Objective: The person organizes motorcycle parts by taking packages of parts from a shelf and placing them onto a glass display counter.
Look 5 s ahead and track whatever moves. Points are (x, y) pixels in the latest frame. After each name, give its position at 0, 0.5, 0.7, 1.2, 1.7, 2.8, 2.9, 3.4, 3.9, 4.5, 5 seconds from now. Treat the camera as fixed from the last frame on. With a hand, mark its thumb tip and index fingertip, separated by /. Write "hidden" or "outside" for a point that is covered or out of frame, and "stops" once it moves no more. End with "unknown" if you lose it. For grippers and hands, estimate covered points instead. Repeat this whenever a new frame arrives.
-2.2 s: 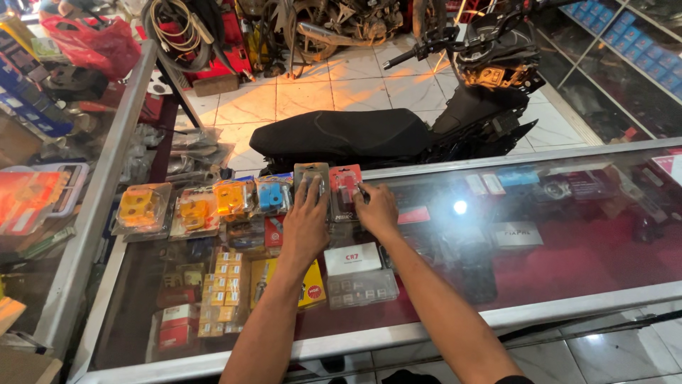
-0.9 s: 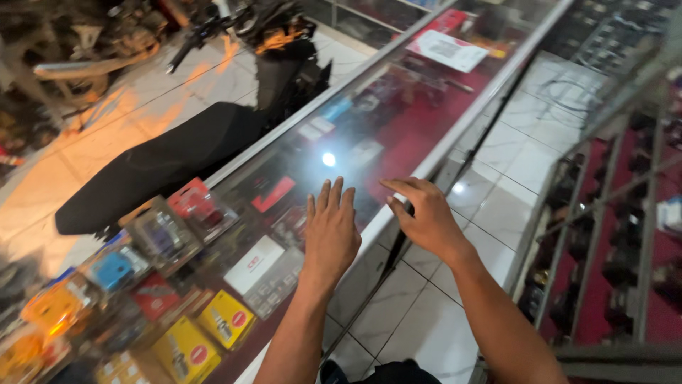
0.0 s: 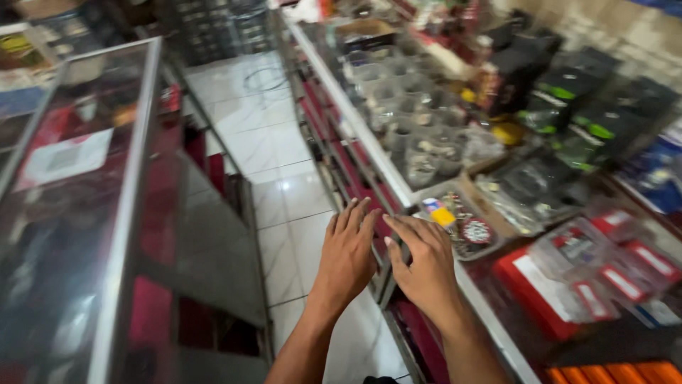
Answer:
blue and white Neolux LED bulb pack: (659, 169) (659, 169) (659, 169) outside outside (674, 177) (670, 178) (582, 189) (457, 205) (286, 218) (121, 279)
left hand: (366, 239)/(375, 209) (489, 225)/(512, 191) (547, 198)/(571, 180) outside outside outside outside (574, 208)/(576, 198) (459, 220)/(459, 213) (282, 227)/(292, 229) (133, 294)/(148, 292)
right hand: (390, 242)/(387, 216) (517, 221)/(534, 198) (579, 214)/(608, 188) outside outside (678, 211)/(680, 203) (675, 213)/(678, 203) (591, 228)/(593, 218) (467, 232)/(469, 222) (313, 234)/(313, 224) (159, 284)/(159, 275)

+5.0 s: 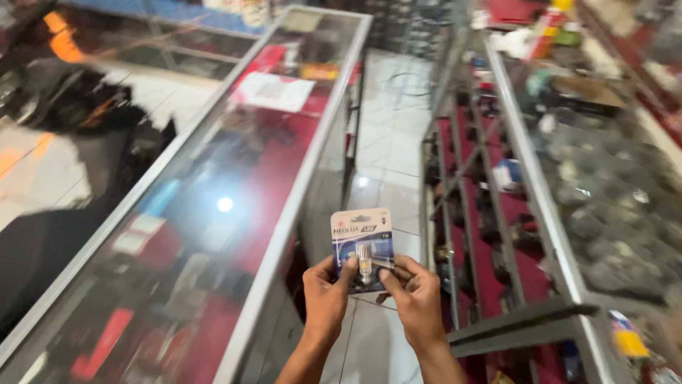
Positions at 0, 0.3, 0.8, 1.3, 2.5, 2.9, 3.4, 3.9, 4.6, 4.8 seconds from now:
blue and white Neolux LED bulb pack: (362, 251) (278, 268) (168, 329) outside outside outside outside (39, 370) hidden hidden
left hand: (355, 265)/(360, 268) (281, 276)/(283, 271) (181, 340)/(157, 337) outside outside outside outside (177, 365)/(142, 342) (422, 317)/(419, 284) (500, 341)/(503, 307)
right hand: (382, 271)/(378, 261) (311, 276)/(306, 266) (222, 340)/(179, 293) (135, 381)/(62, 360) outside/(43, 364) outside/(46, 362) (115, 369)/(73, 329) (228, 349)/(204, 306) (438, 316)/(444, 278) (512, 336)/(524, 302)

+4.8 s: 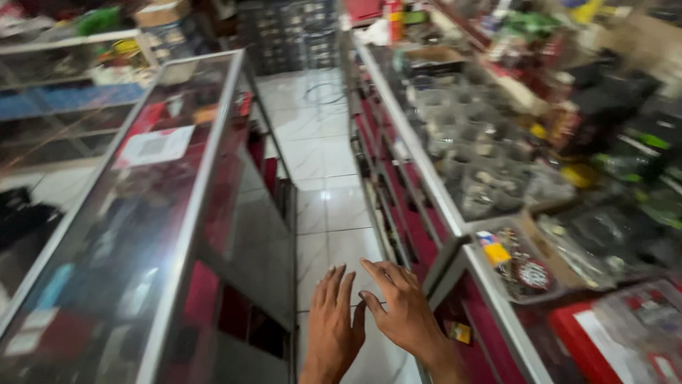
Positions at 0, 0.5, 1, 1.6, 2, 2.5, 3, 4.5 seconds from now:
blue and white Neolux LED bulb pack: hidden outside outside outside outside outside outside (366, 209)
left hand: (360, 302)/(349, 272) (549, 302)/(564, 263) outside outside outside outside outside (365, 221)/(364, 208)
right hand: (361, 295)/(362, 259) (577, 291)/(601, 271) outside outside outside outside outside (376, 233)/(390, 204)

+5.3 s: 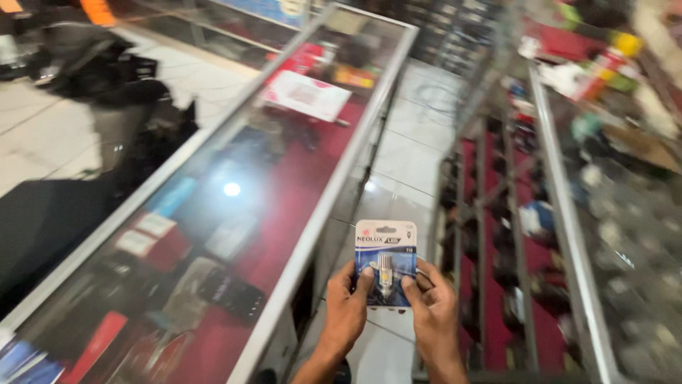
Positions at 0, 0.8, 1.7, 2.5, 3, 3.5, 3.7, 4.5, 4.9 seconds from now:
blue and white Neolux LED bulb pack: (385, 263) (255, 293) outside outside outside outside outside hidden hidden
left hand: (371, 269)/(381, 265) (245, 311)/(245, 302) outside outside outside (243, 354)/(213, 328) (288, 330)/(270, 300) (544, 316)/(552, 287) (639, 358)/(673, 338)
right hand: (405, 277)/(407, 257) (281, 290)/(270, 284) outside outside (130, 344)/(120, 319) (244, 329)/(228, 303) (299, 322)/(288, 293) (560, 318)/(570, 295) (672, 368)/outside

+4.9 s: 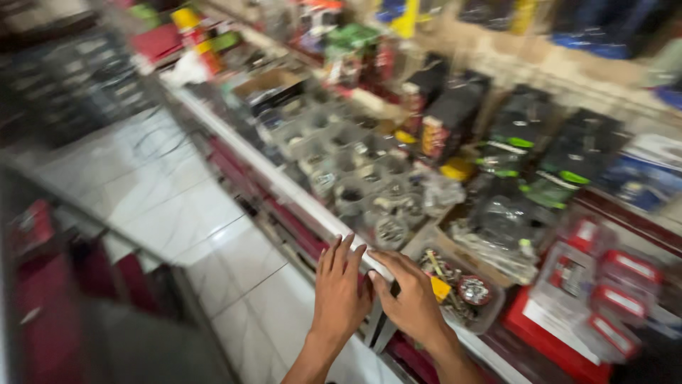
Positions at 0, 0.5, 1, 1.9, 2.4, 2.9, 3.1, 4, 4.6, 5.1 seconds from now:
blue and white Neolux LED bulb pack: (645, 173) (645, 173) (645, 173) (672, 169) outside (681, 203) (680, 217) (601, 238) (446, 257) (382, 298)
left hand: (365, 276)/(362, 243) (437, 255)/(446, 224) (612, 238)/(647, 201) (664, 252)/outside (666, 242)/outside (681, 236)/outside outside (611, 249)/(594, 232) (436, 258)/(439, 255) (372, 309)/(374, 307)
right hand: (374, 274)/(373, 252) (466, 258)/(473, 242) (646, 218)/(656, 209) outside (681, 200)/outside outside outside (631, 264)/(631, 256) (461, 271)/(464, 261) (399, 314)/(397, 304)

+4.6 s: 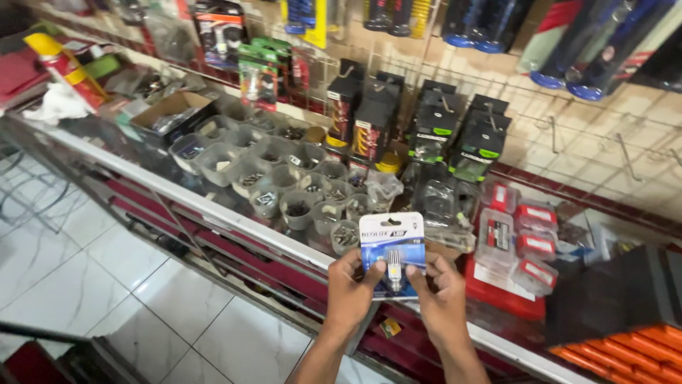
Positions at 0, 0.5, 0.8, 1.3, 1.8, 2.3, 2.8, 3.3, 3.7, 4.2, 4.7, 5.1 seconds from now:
blue and white Neolux LED bulb pack: (393, 255) (346, 327) outside outside outside hidden hidden hidden hidden hidden hidden hidden
left hand: (385, 261)/(386, 257) (338, 330)/(340, 326) outside outside outside unknown
right hand: (409, 266)/(409, 255) (364, 326)/(360, 316) outside/(346, 376) outside outside unknown

